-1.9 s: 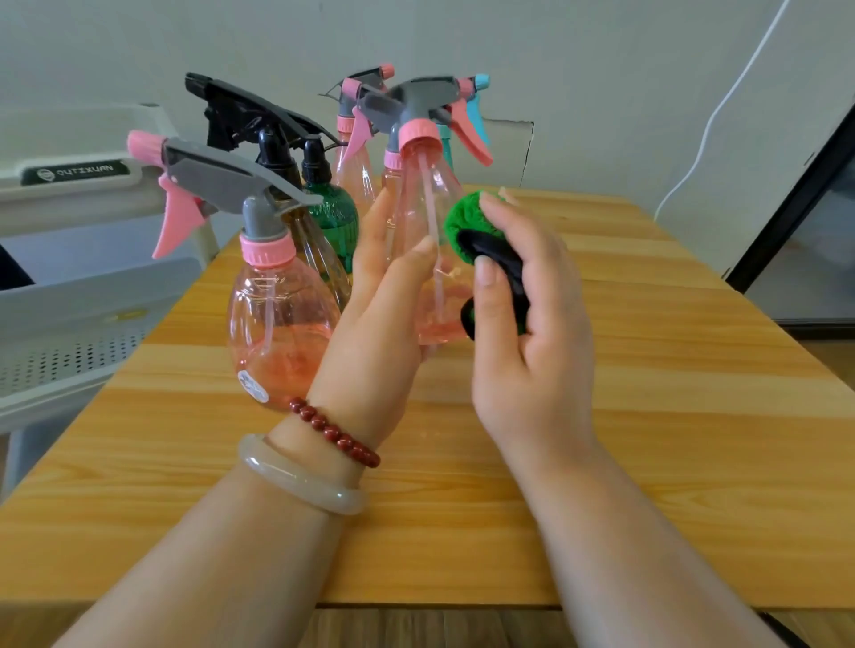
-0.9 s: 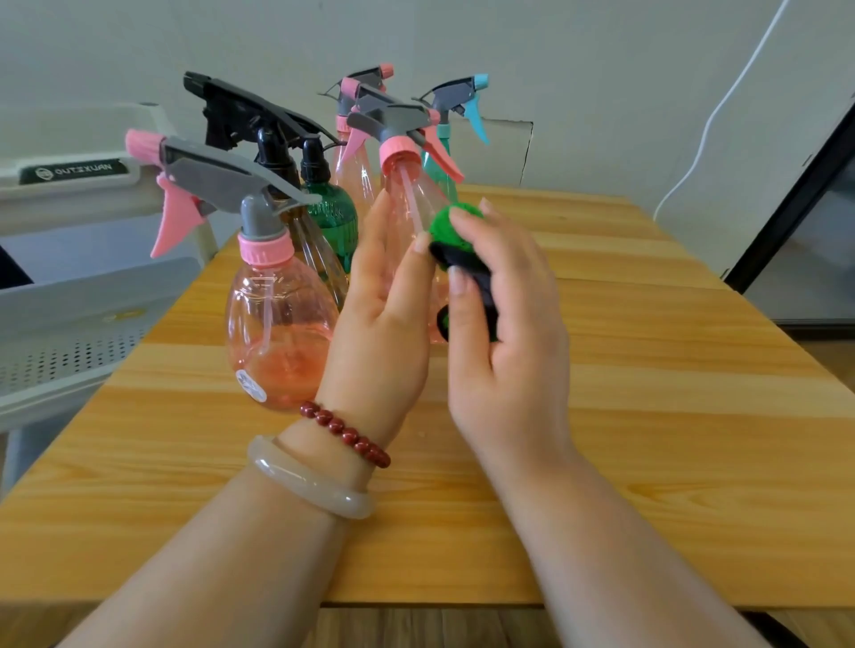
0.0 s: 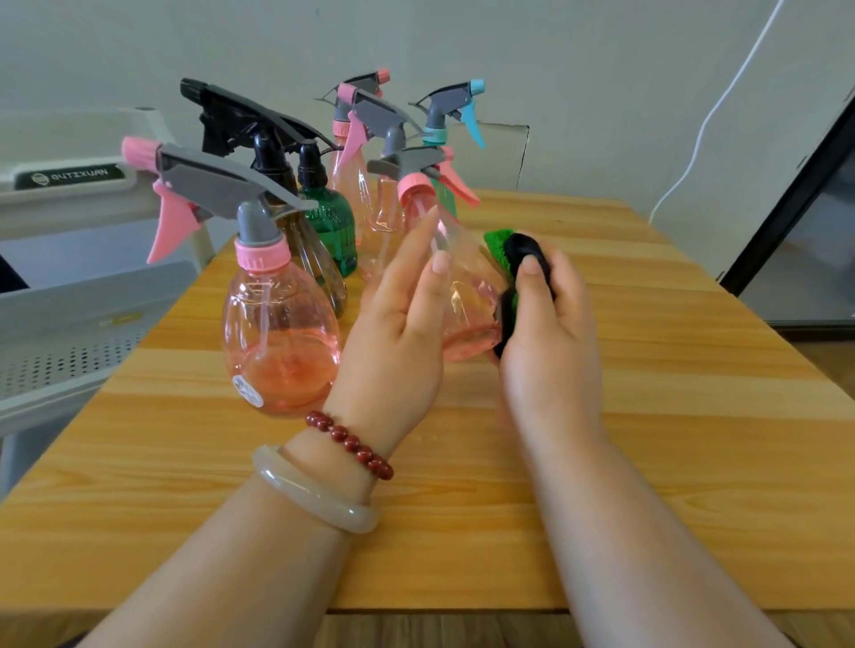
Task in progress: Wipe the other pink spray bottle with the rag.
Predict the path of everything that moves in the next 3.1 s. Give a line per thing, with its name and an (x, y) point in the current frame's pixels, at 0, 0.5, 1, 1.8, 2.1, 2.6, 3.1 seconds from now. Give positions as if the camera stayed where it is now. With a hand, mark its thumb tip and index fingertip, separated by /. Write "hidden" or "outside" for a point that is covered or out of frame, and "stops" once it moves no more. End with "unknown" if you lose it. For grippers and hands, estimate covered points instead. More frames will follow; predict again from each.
pink faceted spray bottle: (454, 267) (444, 248) (445, 253) (444, 249) (458, 252) (444, 243) (444, 240)
green and black rag: (514, 265) (507, 255) (505, 263) (506, 265) (524, 252) (511, 250) (507, 247)
left hand: (450, 246)/(447, 197) (433, 245)/(425, 193) (435, 243)/(430, 194) (428, 238)/(428, 185) (445, 249)/(454, 188) (427, 236)/(426, 187) (431, 230)/(428, 183)
right hand: (525, 250)/(506, 227) (515, 254)/(498, 218) (508, 262)/(486, 227) (509, 258)/(486, 233) (531, 246)/(513, 211) (518, 250)/(506, 219) (511, 245)/(499, 210)

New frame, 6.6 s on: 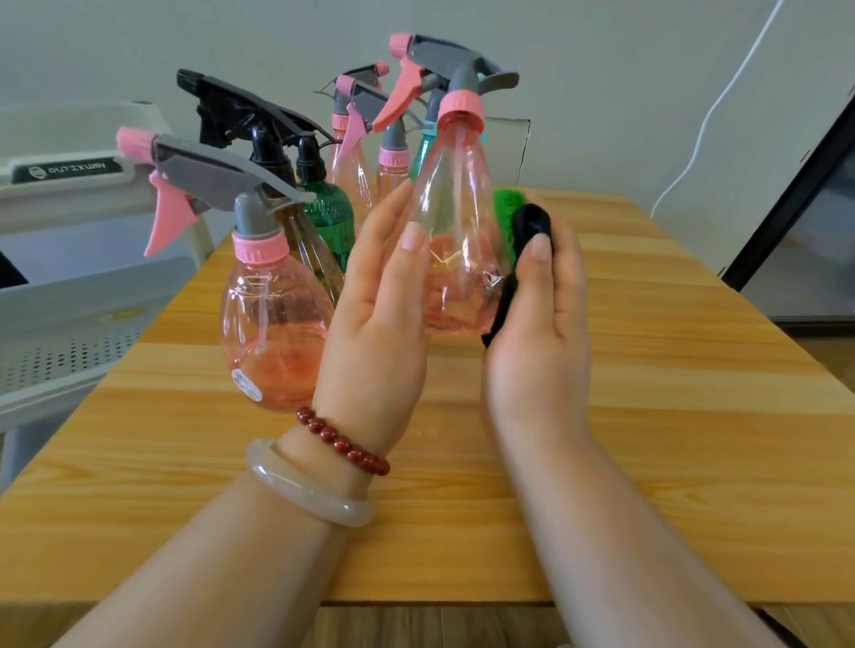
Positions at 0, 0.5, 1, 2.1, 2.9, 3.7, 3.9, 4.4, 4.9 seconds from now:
pink faceted spray bottle: (456, 220) (451, 227) (468, 266) (457, 250) (451, 280) (445, 269) (440, 265) (460, 286) (465, 283)
green and black rag: hidden (509, 230) (542, 230) (564, 209) (558, 232) (556, 232) (541, 237) (554, 246) (557, 249)
left hand: (420, 245)/(406, 197) (435, 265)/(426, 212) (515, 301)/(491, 185) (524, 315)/(460, 187) (514, 342)/(472, 216) (515, 321)/(456, 198) (509, 320)/(451, 203) (522, 350)/(480, 215) (528, 345)/(480, 212)

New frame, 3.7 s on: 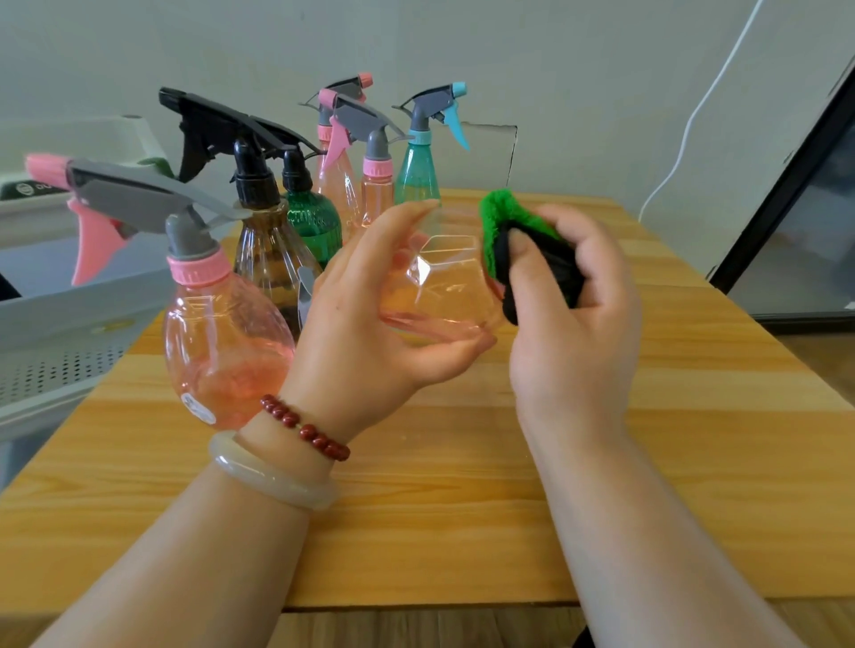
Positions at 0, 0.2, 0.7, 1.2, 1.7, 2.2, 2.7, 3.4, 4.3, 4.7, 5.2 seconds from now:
pink faceted spray bottle: (421, 278) (417, 273) (436, 294) (441, 291) (436, 284) (410, 260) (410, 257) (409, 251) (411, 246) (427, 260) (448, 300)
green and black rag: (524, 240) (510, 246) (527, 254) (529, 256) (520, 252) (519, 261) (516, 257) (519, 258) (518, 251) (559, 262) (536, 311)
left hand: (489, 327)/(431, 208) (484, 326)/(427, 213) (499, 355)/(454, 224) (504, 350)/(455, 221) (506, 340)/(445, 221) (484, 306)/(414, 199) (482, 306)/(414, 200) (479, 298)/(405, 192) (483, 294)/(409, 189) (495, 329)/(430, 199) (481, 356)/(487, 228)
right hand: (514, 241)/(516, 214) (505, 244)/(507, 219) (534, 220)/(525, 203) (534, 228)/(521, 232) (528, 227)/(516, 222) (500, 251)/(495, 220) (501, 248)/(502, 207) (507, 254)/(509, 212) (527, 235)/(527, 202) (542, 241)/(545, 207) (444, 359)/(474, 248)

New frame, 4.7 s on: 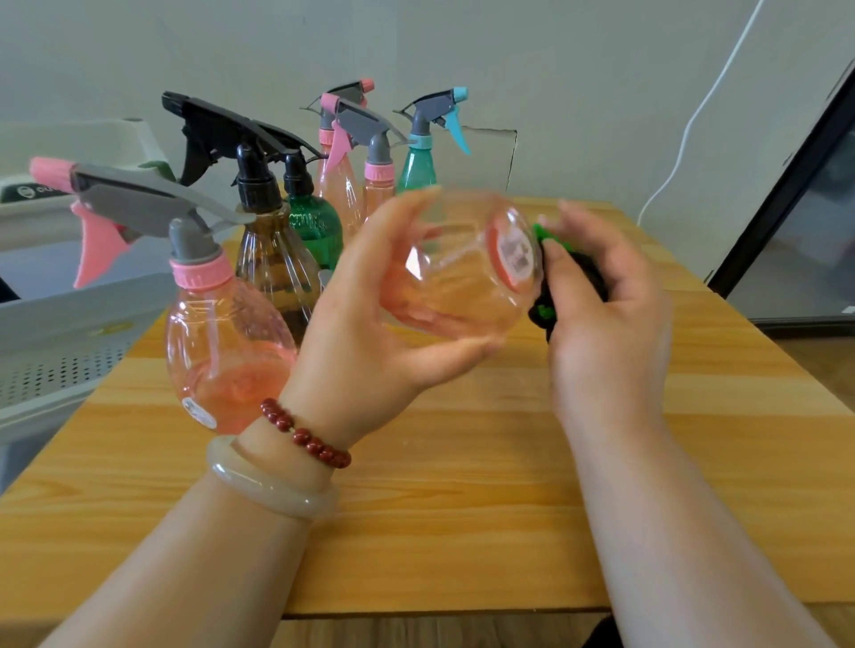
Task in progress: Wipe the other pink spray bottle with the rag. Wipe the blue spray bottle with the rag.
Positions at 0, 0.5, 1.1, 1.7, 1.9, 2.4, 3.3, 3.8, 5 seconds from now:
pink faceted spray bottle: (430, 265) (453, 305) (474, 214) (400, 265) (400, 277) (386, 241) (385, 238) (383, 250) (383, 250)
green and black rag: (561, 267) (539, 316) (529, 346) (509, 338) (493, 365) (489, 360) (484, 347) (512, 291) (472, 259)
left hand: (497, 334)/(433, 203) (483, 361)/(490, 233) (488, 312)/(440, 219) (440, 297)/(377, 219) (434, 311)/(384, 231) (416, 280)/(356, 243) (435, 307)/(419, 283) (484, 246)/(489, 216) (455, 86)/(470, 50)
right hand: (545, 246)/(547, 212) (448, 364)/(477, 253) (498, 269)/(512, 236) (482, 327)/(480, 302) (455, 358)/(476, 315) (477, 364)/(476, 310) (486, 347)/(479, 307) (516, 291)/(513, 268) (483, 245)/(476, 227)

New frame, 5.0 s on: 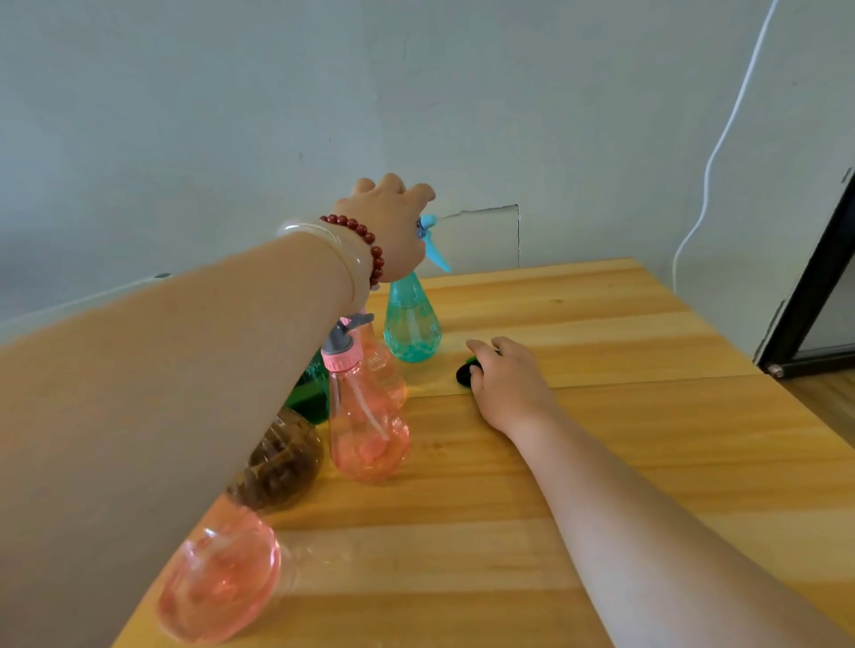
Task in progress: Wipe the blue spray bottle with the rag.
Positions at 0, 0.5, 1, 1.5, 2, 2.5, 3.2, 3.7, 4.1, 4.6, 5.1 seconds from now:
green and black rag: (468, 373) (465, 367) (465, 365) (468, 367) (493, 384) (518, 440) (485, 423) stops
blue-green spray bottle: (410, 305) (410, 304) (407, 305) (429, 263) (445, 307) (426, 452) (374, 517) (381, 526) (380, 527) (379, 529) (378, 537)
left hand: (413, 226)/(427, 185) (412, 251)/(425, 212) (431, 241)/(423, 230) (437, 193)/(432, 182) (467, 211)/(462, 199) (465, 321)/(457, 295) (437, 380)/(415, 345) (419, 372)/(416, 370) (414, 366)/(422, 365) (437, 389)/(420, 352) (419, 392)/(424, 365)
right hand: (475, 360)/(470, 335) (475, 355)/(470, 332) (469, 356)/(466, 330) (477, 360)/(468, 342) (506, 379)/(500, 359) (531, 436)/(523, 399) (488, 417)/(473, 379) (494, 413)/(479, 372) (491, 412)/(477, 374) (483, 416)/(467, 380) (491, 415)/(475, 378)

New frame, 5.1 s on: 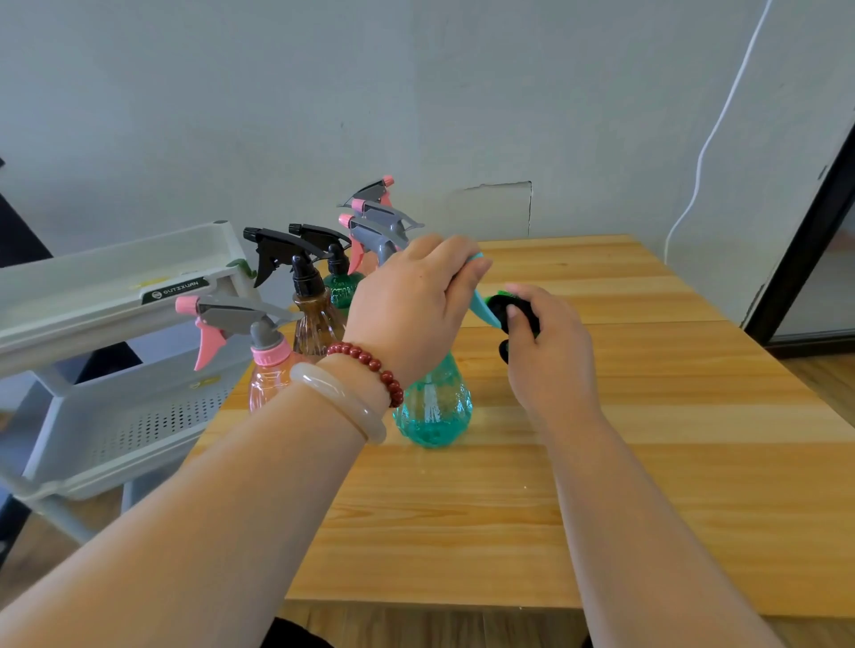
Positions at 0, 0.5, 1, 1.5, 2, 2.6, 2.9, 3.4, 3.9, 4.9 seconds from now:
green and black rag: (510, 313) (521, 302) (546, 272) (492, 277) (521, 288) (487, 331) (468, 332) (463, 331) (463, 330) (470, 322)
blue-green spray bottle: (434, 377) (431, 376) (431, 367) (426, 366) (429, 368) (414, 367) (407, 365) (409, 364) (419, 376) (414, 366)
left hand: (482, 251)/(475, 255) (493, 257)/(473, 229) (459, 277)/(441, 238) (450, 281)/(452, 255) (447, 291)/(395, 228) (408, 306)/(414, 316) (405, 310)/(410, 313) (404, 309)/(406, 296) (411, 295)/(415, 296) (407, 300)/(407, 297)
right hand: (514, 308)/(503, 284) (524, 290)/(513, 266) (562, 257)/(549, 229) (492, 234)/(479, 256) (536, 240)/(516, 266) (479, 307)/(468, 300) (455, 308)/(451, 309) (449, 305)/(448, 298) (459, 303)/(456, 297) (460, 300)/(467, 291)

